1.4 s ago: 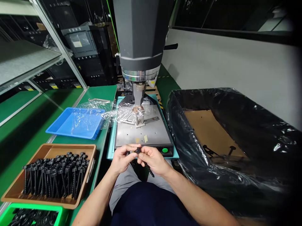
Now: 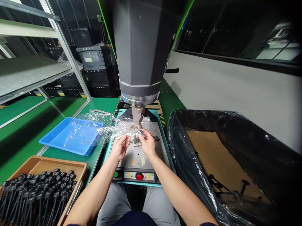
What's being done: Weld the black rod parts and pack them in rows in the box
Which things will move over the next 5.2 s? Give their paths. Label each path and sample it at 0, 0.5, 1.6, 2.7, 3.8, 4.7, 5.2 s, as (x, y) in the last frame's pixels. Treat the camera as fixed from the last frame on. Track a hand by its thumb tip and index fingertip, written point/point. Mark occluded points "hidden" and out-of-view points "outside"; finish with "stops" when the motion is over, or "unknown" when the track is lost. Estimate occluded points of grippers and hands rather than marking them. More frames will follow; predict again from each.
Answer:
clear plastic film sheet: (105, 129) (102, 128) (103, 130) (102, 128) (101, 129) stops
left hand: (126, 135)/(125, 136) (125, 134)/(124, 135) (128, 147)/(128, 148) (134, 137)/(133, 125) (138, 134)/(138, 127) (136, 135)/(136, 129) (138, 136)/(138, 125)
right hand: (140, 135)/(141, 130) (137, 129)/(137, 123) (147, 129)/(149, 125) (142, 129)/(144, 126) (140, 132)/(143, 128) (139, 133)/(142, 131) (141, 133)/(144, 131)

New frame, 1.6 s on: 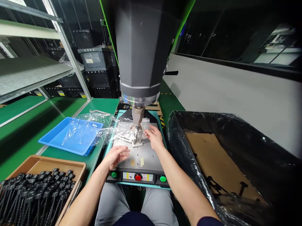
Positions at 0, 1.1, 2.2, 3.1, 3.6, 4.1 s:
black plastic rod with head: (140, 132) (138, 132) (138, 133) (137, 133) (137, 134) (133, 134)
left hand: (127, 147)/(127, 148) (133, 138)/(133, 125) (138, 135)/(138, 128) (136, 136)/(136, 130) (138, 136)/(138, 126) (135, 139)/(133, 123)
right hand: (146, 129)/(148, 126) (141, 130)/(144, 127) (140, 132)/(143, 129) (139, 134)/(141, 131) (141, 134)/(144, 132) (149, 149)/(151, 146)

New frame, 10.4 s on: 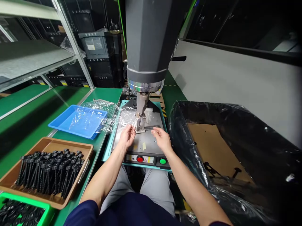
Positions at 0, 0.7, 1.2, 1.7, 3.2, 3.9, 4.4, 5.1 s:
black plastic rod with head: (141, 120) (141, 119) (145, 120) (148, 145) hidden hidden hidden hidden
clear plastic film sheet: (108, 117) (106, 113) (106, 115) (108, 118) (108, 118) (108, 118) (114, 115) (114, 115)
left hand: (131, 125)/(130, 125) (128, 110)/(129, 109) (131, 115)/(131, 116) (143, 148)/(141, 141) (67, 185)/(67, 181) (130, 146)/(128, 143) (121, 117)/(123, 117) (128, 116)/(129, 115)
right hand: (153, 130)/(153, 128) (143, 117)/(140, 114) (144, 121)/(144, 117) (143, 150)/(146, 144) (120, 157)/(121, 155) (171, 147)/(171, 145) (150, 107)/(152, 111) (155, 110)/(156, 113)

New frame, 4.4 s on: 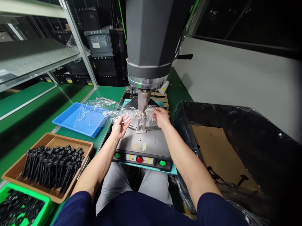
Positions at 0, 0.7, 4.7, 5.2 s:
left hand: (122, 117)/(124, 116) (129, 115)/(130, 115) unknown
right hand: (151, 107)/(154, 111) (157, 110)/(158, 113) unknown

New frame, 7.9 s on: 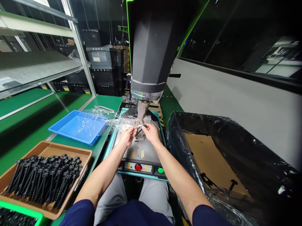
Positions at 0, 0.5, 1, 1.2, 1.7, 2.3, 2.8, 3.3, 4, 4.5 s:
left hand: (134, 126)/(133, 127) (133, 124)/(133, 125) (133, 125)/(132, 126) (133, 125)/(132, 126) (134, 126)/(133, 126) (115, 163)/(111, 155) (114, 159)/(110, 152) (128, 143)/(126, 140) (131, 125)/(131, 128) (130, 124)/(131, 125)
right hand: (143, 126)/(143, 124) (139, 123)/(139, 122) (140, 123)/(140, 122) (140, 125)/(141, 122) (144, 138)/(145, 136) (162, 168)/(168, 159) (162, 169)/(169, 158) (164, 165)/(167, 158) (142, 132)/(142, 131) (140, 123)/(140, 121)

